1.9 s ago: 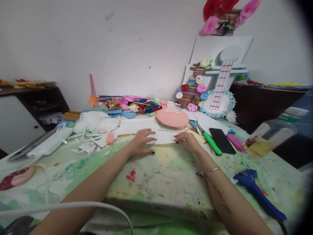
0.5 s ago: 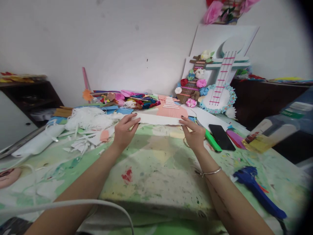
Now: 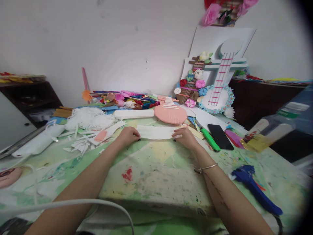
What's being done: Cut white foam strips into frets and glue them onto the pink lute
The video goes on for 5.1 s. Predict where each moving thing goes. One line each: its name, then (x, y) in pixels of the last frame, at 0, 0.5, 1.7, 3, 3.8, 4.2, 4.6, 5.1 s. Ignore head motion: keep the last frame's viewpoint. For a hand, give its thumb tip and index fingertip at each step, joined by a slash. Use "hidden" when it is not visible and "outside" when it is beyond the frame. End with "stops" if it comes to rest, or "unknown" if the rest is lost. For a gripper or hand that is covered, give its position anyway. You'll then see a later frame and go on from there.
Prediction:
left hand: (139, 138)/(140, 138) (139, 136)/(139, 138) (165, 155)/(165, 142) (140, 141)/(141, 143) (145, 141)/(147, 142) (145, 140)/(147, 142) (145, 142)/(146, 144) (145, 141)/(145, 144)
right hand: (176, 139)/(172, 137) (177, 138)/(172, 139) (175, 139)/(172, 139) (174, 140)/(171, 141) (168, 140)/(168, 142) (159, 142)/(160, 144) (160, 142)/(158, 142) (171, 140)/(167, 141)

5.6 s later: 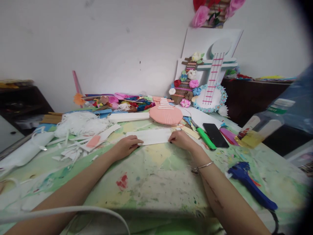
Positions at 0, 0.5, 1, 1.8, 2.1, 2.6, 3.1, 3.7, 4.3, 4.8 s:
left hand: (138, 144)/(143, 145) (137, 144)/(138, 146) (135, 143)/(134, 146) (133, 143)/(135, 142) (133, 144)/(148, 143) (141, 146)/(148, 146) (153, 144)/(153, 147) (151, 143)/(150, 146) (137, 144)/(135, 148) (128, 145)/(126, 148)
right hand: (174, 140)/(169, 143) (173, 139)/(170, 142) (175, 140)/(170, 141) (172, 141)/(163, 139) (167, 143)/(159, 143) (163, 143)/(159, 144) (162, 143)/(158, 144) (160, 142)/(158, 144) (164, 141)/(165, 143) (171, 141)/(170, 142)

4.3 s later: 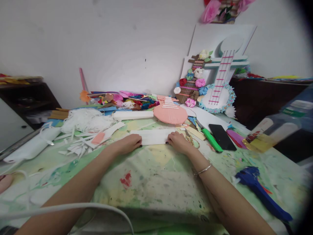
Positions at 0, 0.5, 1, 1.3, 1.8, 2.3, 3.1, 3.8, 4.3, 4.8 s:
left hand: (141, 143)/(138, 147) (132, 144)/(130, 146) (131, 145)/(128, 145) (132, 143)/(144, 142) (132, 146)/(149, 145) (144, 144)/(149, 147) (150, 144)/(147, 148) (141, 142)/(139, 146) (137, 142)/(132, 145) (133, 143)/(141, 144)
right hand: (168, 141)/(169, 143) (175, 141)/(174, 143) (175, 140)/(174, 140) (174, 143)/(165, 143) (173, 143)/(162, 144) (168, 142)/(163, 145) (169, 141)/(164, 142) (171, 140)/(170, 142) (172, 140)/(175, 141) (176, 140)/(170, 141)

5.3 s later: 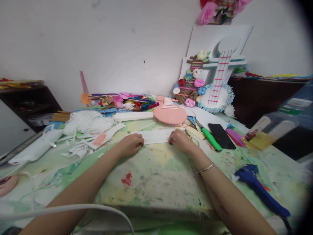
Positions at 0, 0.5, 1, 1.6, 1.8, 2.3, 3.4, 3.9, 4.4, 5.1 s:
left hand: (140, 145)/(141, 148) (143, 144)/(141, 147) (144, 143)/(143, 146) (139, 141)/(139, 145) (136, 142)/(138, 145) (138, 141)/(134, 144) (145, 143)/(147, 145) (145, 140)/(145, 143) (140, 139)/(142, 139) (132, 141)/(138, 140)

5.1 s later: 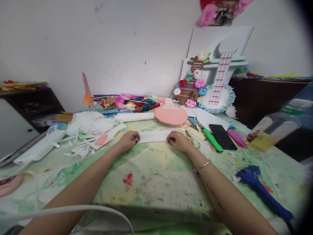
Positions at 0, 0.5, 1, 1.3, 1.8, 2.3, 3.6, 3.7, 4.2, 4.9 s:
left hand: (133, 142)/(139, 141) (137, 143)/(143, 145) (142, 142)/(142, 145) (142, 140)/(142, 143) (138, 139)/(137, 141) (139, 139)/(132, 142) (142, 141)/(144, 143) (141, 140)/(143, 142) (140, 138)/(138, 141) (138, 139)/(142, 139)
right hand: (172, 140)/(167, 141) (172, 140)/(168, 141) (170, 139)/(168, 142) (172, 138)/(168, 139) (174, 138)/(169, 138) (173, 137)/(172, 137) (172, 137)/(169, 139) (172, 137)/(169, 139) (172, 135)/(173, 137) (175, 136)/(173, 136)

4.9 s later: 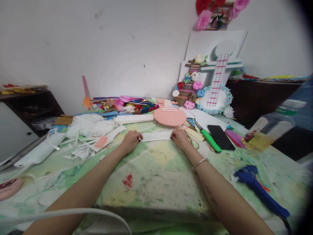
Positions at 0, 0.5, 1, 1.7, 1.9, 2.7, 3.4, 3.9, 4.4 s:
left hand: (137, 140)/(141, 141) (138, 141)/(142, 143) (138, 140)/(138, 143) (133, 140)/(132, 140) (132, 140)/(137, 141) (137, 139)/(137, 142) (135, 138)/(134, 138) (136, 140)/(141, 142) (138, 140)/(138, 142)

